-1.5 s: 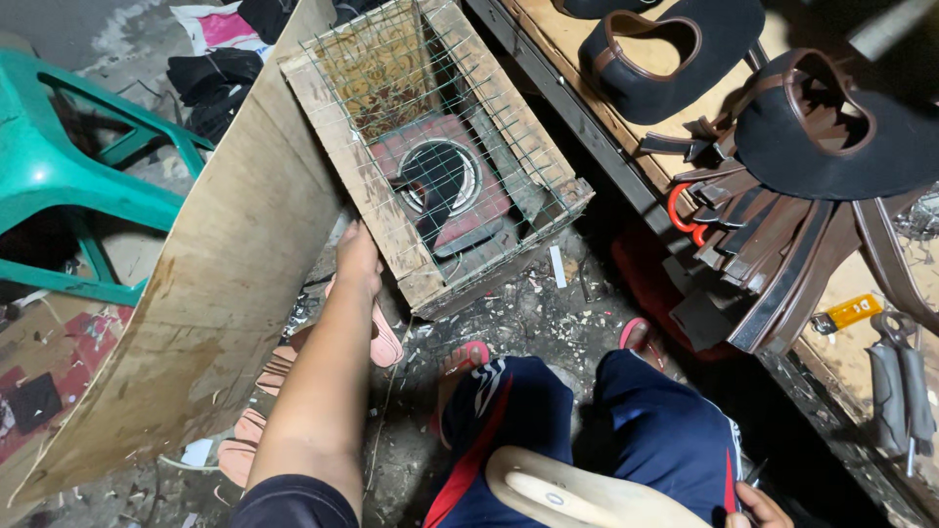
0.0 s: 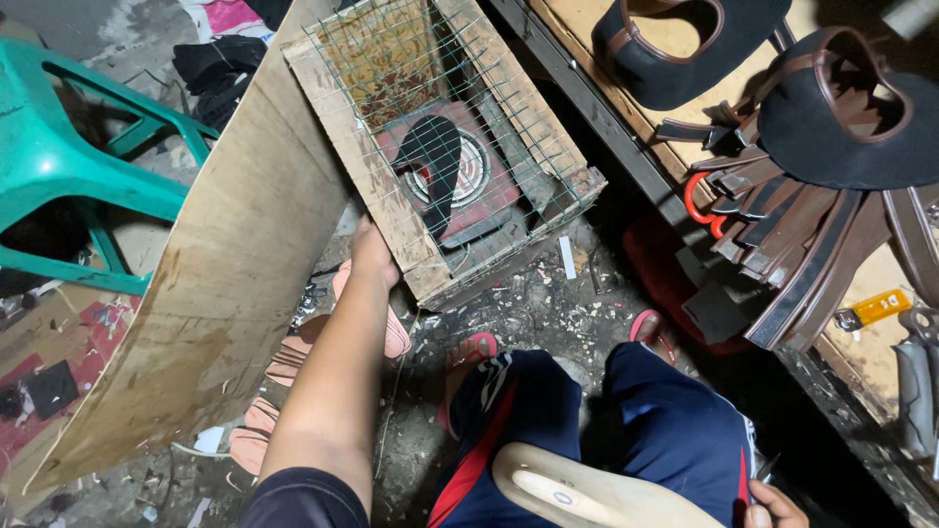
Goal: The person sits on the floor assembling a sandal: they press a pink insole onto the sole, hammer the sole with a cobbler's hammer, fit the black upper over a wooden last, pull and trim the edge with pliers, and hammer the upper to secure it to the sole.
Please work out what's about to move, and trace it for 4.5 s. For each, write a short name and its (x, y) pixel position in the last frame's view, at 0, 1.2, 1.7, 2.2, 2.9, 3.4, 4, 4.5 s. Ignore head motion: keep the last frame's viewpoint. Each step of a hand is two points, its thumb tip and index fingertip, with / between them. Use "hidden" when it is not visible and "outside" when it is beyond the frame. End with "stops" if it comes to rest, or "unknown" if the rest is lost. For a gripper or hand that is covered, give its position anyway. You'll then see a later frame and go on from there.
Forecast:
black shoe upper with brown trim: (430, 161) (339, 241) (433, 317) (668, 462) (647, 476) (643, 480) (680, 494) (670, 489)
wooden shoe last with pink insole: (599, 494) (585, 499) (601, 483) (625, 515) (607, 462) (608, 465) (649, 483) (640, 476)
left hand: (389, 191)/(393, 183) (295, 264)/(328, 258) (336, 378)/(371, 340) (524, 498)/(531, 400) (525, 420)/(494, 380) (515, 425)/(513, 408) (559, 455)/(557, 430) (550, 441)/(552, 429)
right hand: (754, 472)/(755, 461) outside/(624, 470) (608, 514)/(593, 432) (759, 478)/(756, 455) (751, 491)/(752, 498) (742, 491)/(746, 497) (771, 507)/(780, 509) (769, 504)/(779, 504)

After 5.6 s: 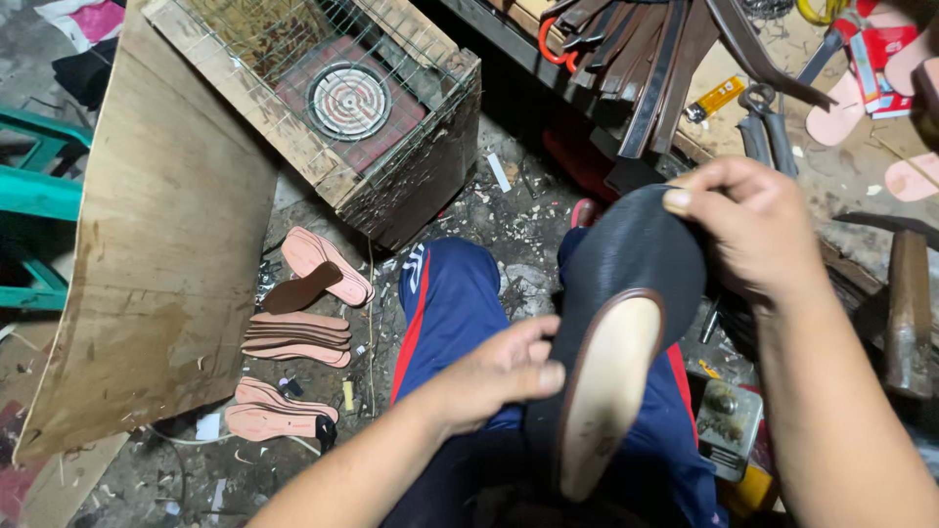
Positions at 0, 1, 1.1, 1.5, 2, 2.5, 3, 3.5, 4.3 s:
black shoe upper with brown trim: (624, 301) (507, 264) (491, 248) (477, 264) (468, 274) (416, 243) (475, 254) (563, 243) (589, 294)
wooden shoe last with pink insole: (613, 367) (505, 284) (487, 265) (466, 258) (451, 269) (425, 264) (470, 252) (547, 286) (584, 323)
left hand: (563, 373)/(582, 327) (466, 155)/(471, 167) (442, 157)/(453, 164) (415, 183)/(423, 189) (403, 202)/(428, 207) (334, 184)/(345, 177) (497, 263)/(462, 246) (555, 317)/(509, 242) (611, 293)/(587, 252)
right hand: (683, 197)/(686, 194) (579, 220)/(553, 229) (568, 270)/(540, 284) (554, 322)/(541, 329) (527, 343)/(534, 346) (533, 325)/(525, 306) (532, 305)/(527, 228) (588, 280)/(616, 216) (626, 227)/(623, 231)

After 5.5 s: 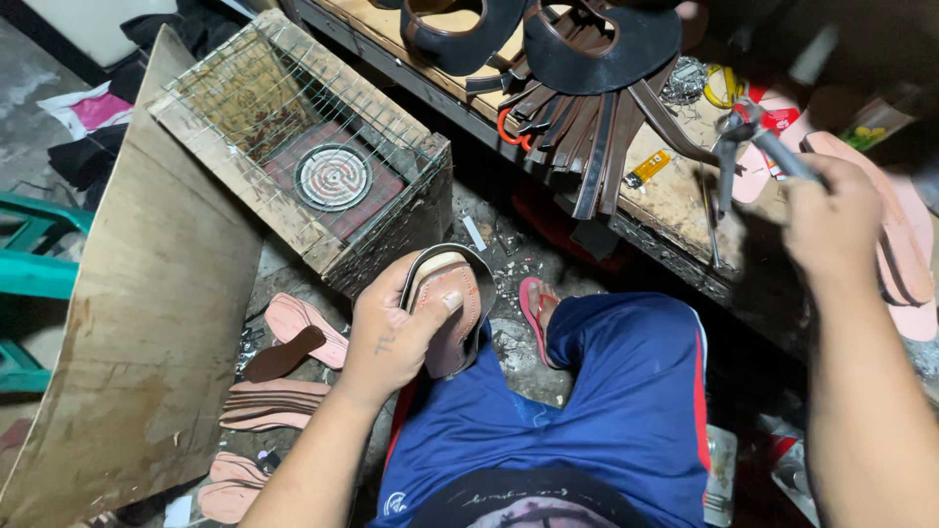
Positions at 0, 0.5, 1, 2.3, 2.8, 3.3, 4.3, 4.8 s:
black shoe upper with brown trim: (448, 301) (479, 293) (477, 337) (382, 248) (380, 284) (367, 286) (400, 326) (399, 290)
wooden shoe last with pink insole: (446, 308) (481, 304) (458, 320) (395, 283) (393, 307) (384, 309) (405, 332) (406, 310)
gray-handled pliers: (756, 150) (614, 347) (604, 382) (412, 269) (416, 317) (409, 320) (489, 365) (454, 321)
left hand: (450, 299)/(451, 261) (489, 318)/(484, 267) (529, 367)/(546, 319) (366, 246)/(371, 225) (365, 289)/(370, 262) (356, 284)/(354, 260) (395, 351)/(413, 305) (403, 302)/(400, 262)
right hand: (796, 183)/(799, 161) (599, 391)/(567, 345) (607, 426)/(580, 397) (406, 284)/(422, 257) (438, 351)/(449, 323) (432, 351)/(427, 314) (501, 383)/(474, 379) (438, 332)/(441, 336)

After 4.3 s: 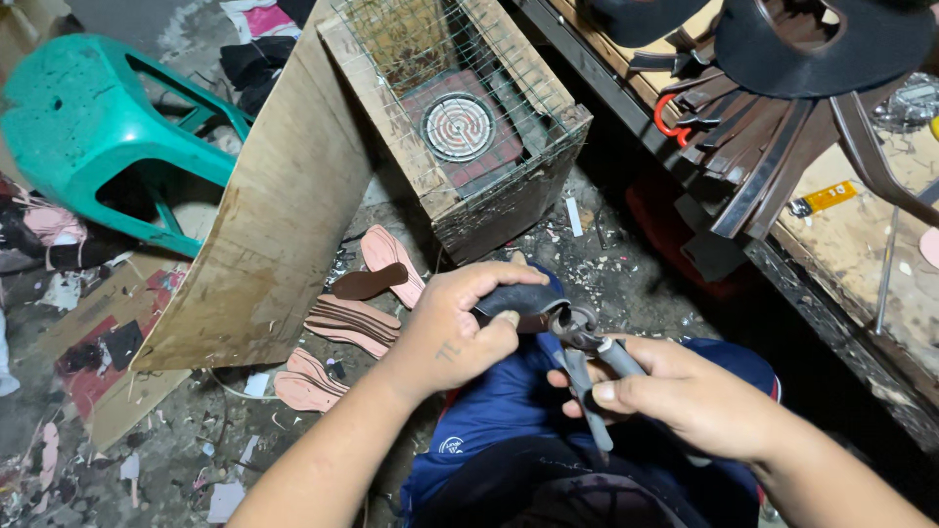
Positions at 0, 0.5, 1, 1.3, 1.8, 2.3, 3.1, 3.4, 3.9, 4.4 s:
black shoe upper with brown trim: (516, 301) (523, 265) (484, 259) (494, 256) (672, 324) (677, 373) (686, 341) (683, 348) (671, 349) (669, 351)
wooden shoe last with pink insole: (519, 308) (525, 286) (494, 287) (504, 285) (647, 322) (620, 342) (658, 352) (649, 352) (641, 347) (671, 366)
gray-handled pliers: (594, 367) (562, 309) (555, 354) (562, 337) (732, 404) (727, 446) (710, 385) (711, 393) (702, 404) (681, 407)
left hand: (505, 323)/(534, 284) (525, 278)/(532, 237) (482, 280)/(490, 235) (500, 280)/(482, 232) (661, 356)/(690, 292) (669, 412)/(727, 362) (684, 361)/(711, 321) (681, 369)/(711, 331) (677, 377)/(676, 325) (667, 384)/(679, 331)
right hand: (600, 388)/(569, 372) (541, 314)/(541, 318) (544, 365)/(517, 352) (554, 352)/(532, 330) (705, 420)/(692, 388) (711, 475)/(732, 420) (705, 418)/(722, 380) (703, 424)/(720, 377) (695, 437)/(716, 425) (677, 432)/(694, 417)

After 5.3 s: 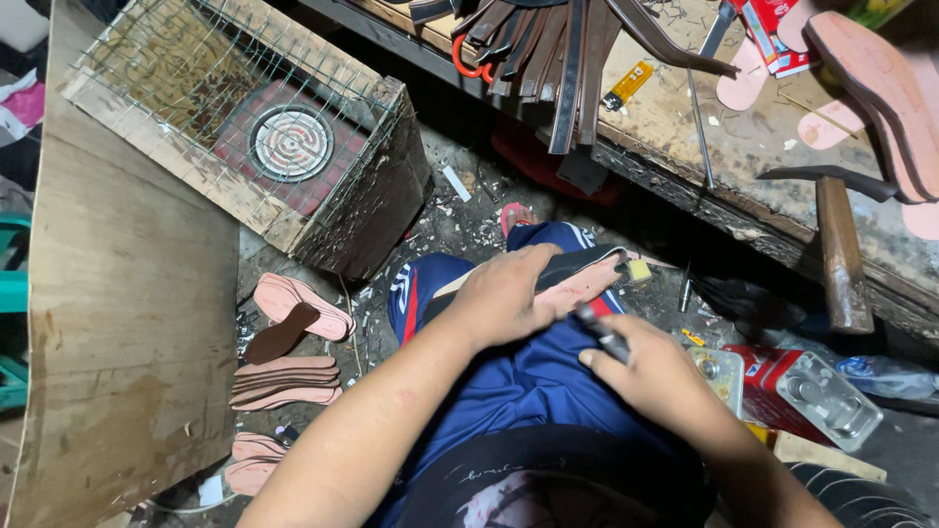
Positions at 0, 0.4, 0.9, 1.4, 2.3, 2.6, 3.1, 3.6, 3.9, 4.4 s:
black shoe upper with brown trim: (555, 273) (556, 240) (531, 289) (539, 333) (462, 292) (455, 304) (481, 324) (463, 287) (464, 290) (471, 302)
wooden shoe last with pink insole: (555, 289) (568, 267) (558, 268) (568, 292) (456, 281) (451, 290) (467, 304) (461, 283) stops
gray-handled pliers: (605, 336) (666, 276) (622, 363) (620, 408) (446, 341) (464, 391) (501, 383) (460, 330) (478, 355) (481, 364)
left hand: (560, 311)/(556, 259) (570, 291)/(567, 215) (556, 329)/(550, 272) (555, 379)/(560, 323) (417, 351)/(423, 304) (419, 361)/(426, 312) (443, 398)/(454, 350) (427, 345)/(435, 297) (428, 351)/(440, 301) (430, 367)/(445, 315)
right hand: (587, 359)/(601, 326) (611, 302)/(629, 268) (620, 386)/(582, 344) (591, 415)/(577, 397) (449, 372)/(460, 347) (487, 406)/(464, 368) (507, 412)/(512, 383) (459, 341)/(464, 310) (486, 380)/(477, 338) (485, 391)/(500, 373)

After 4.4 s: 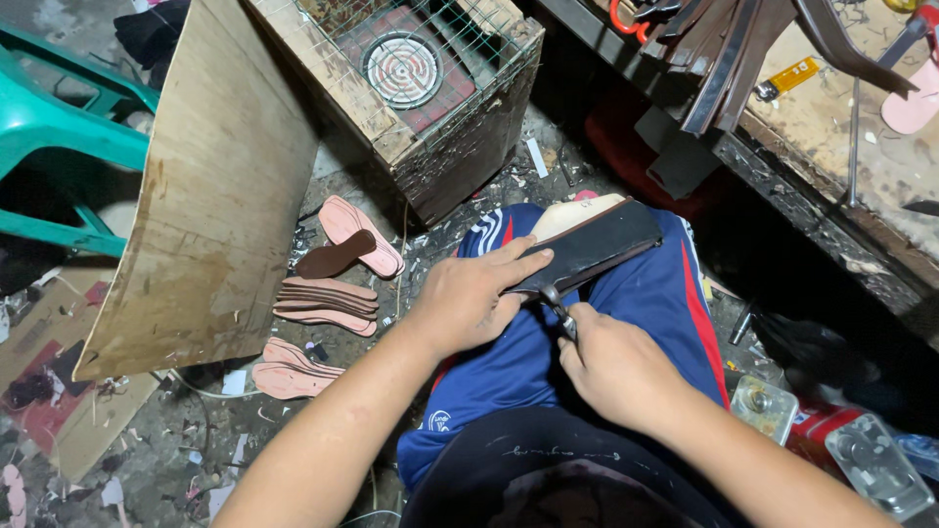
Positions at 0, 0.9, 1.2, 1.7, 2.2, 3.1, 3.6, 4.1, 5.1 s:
black shoe upper with brown trim: (578, 249) (567, 235) (569, 236) (483, 208) (536, 249) (557, 211) (508, 185) (498, 209) (516, 226)
wooden shoe last with pink insole: (572, 235) (570, 238) (572, 242) (501, 246) (533, 261) (552, 222) (510, 222) (498, 225) (506, 240)
gray-handled pliers: (562, 317) (551, 301) (535, 293) (596, 287) (614, 341) (595, 265) (574, 248) (575, 296) (571, 259)
left hand: (517, 303)/(549, 255) (519, 271)/(524, 225) (506, 293)/(523, 227) (495, 228)/(480, 169) (552, 280)/(564, 224) (572, 234)/(569, 163) (514, 189)/(510, 154) (525, 216)/(518, 178) (518, 241)/(525, 172)
right hand: (561, 344)/(577, 332) (548, 321)/(567, 302) (532, 310)/(549, 291) (571, 321)/(561, 289) (631, 362)/(564, 326) (567, 278)/(562, 262) (574, 273)/(547, 276) (576, 275)/(514, 270) (564, 292)/(554, 261)

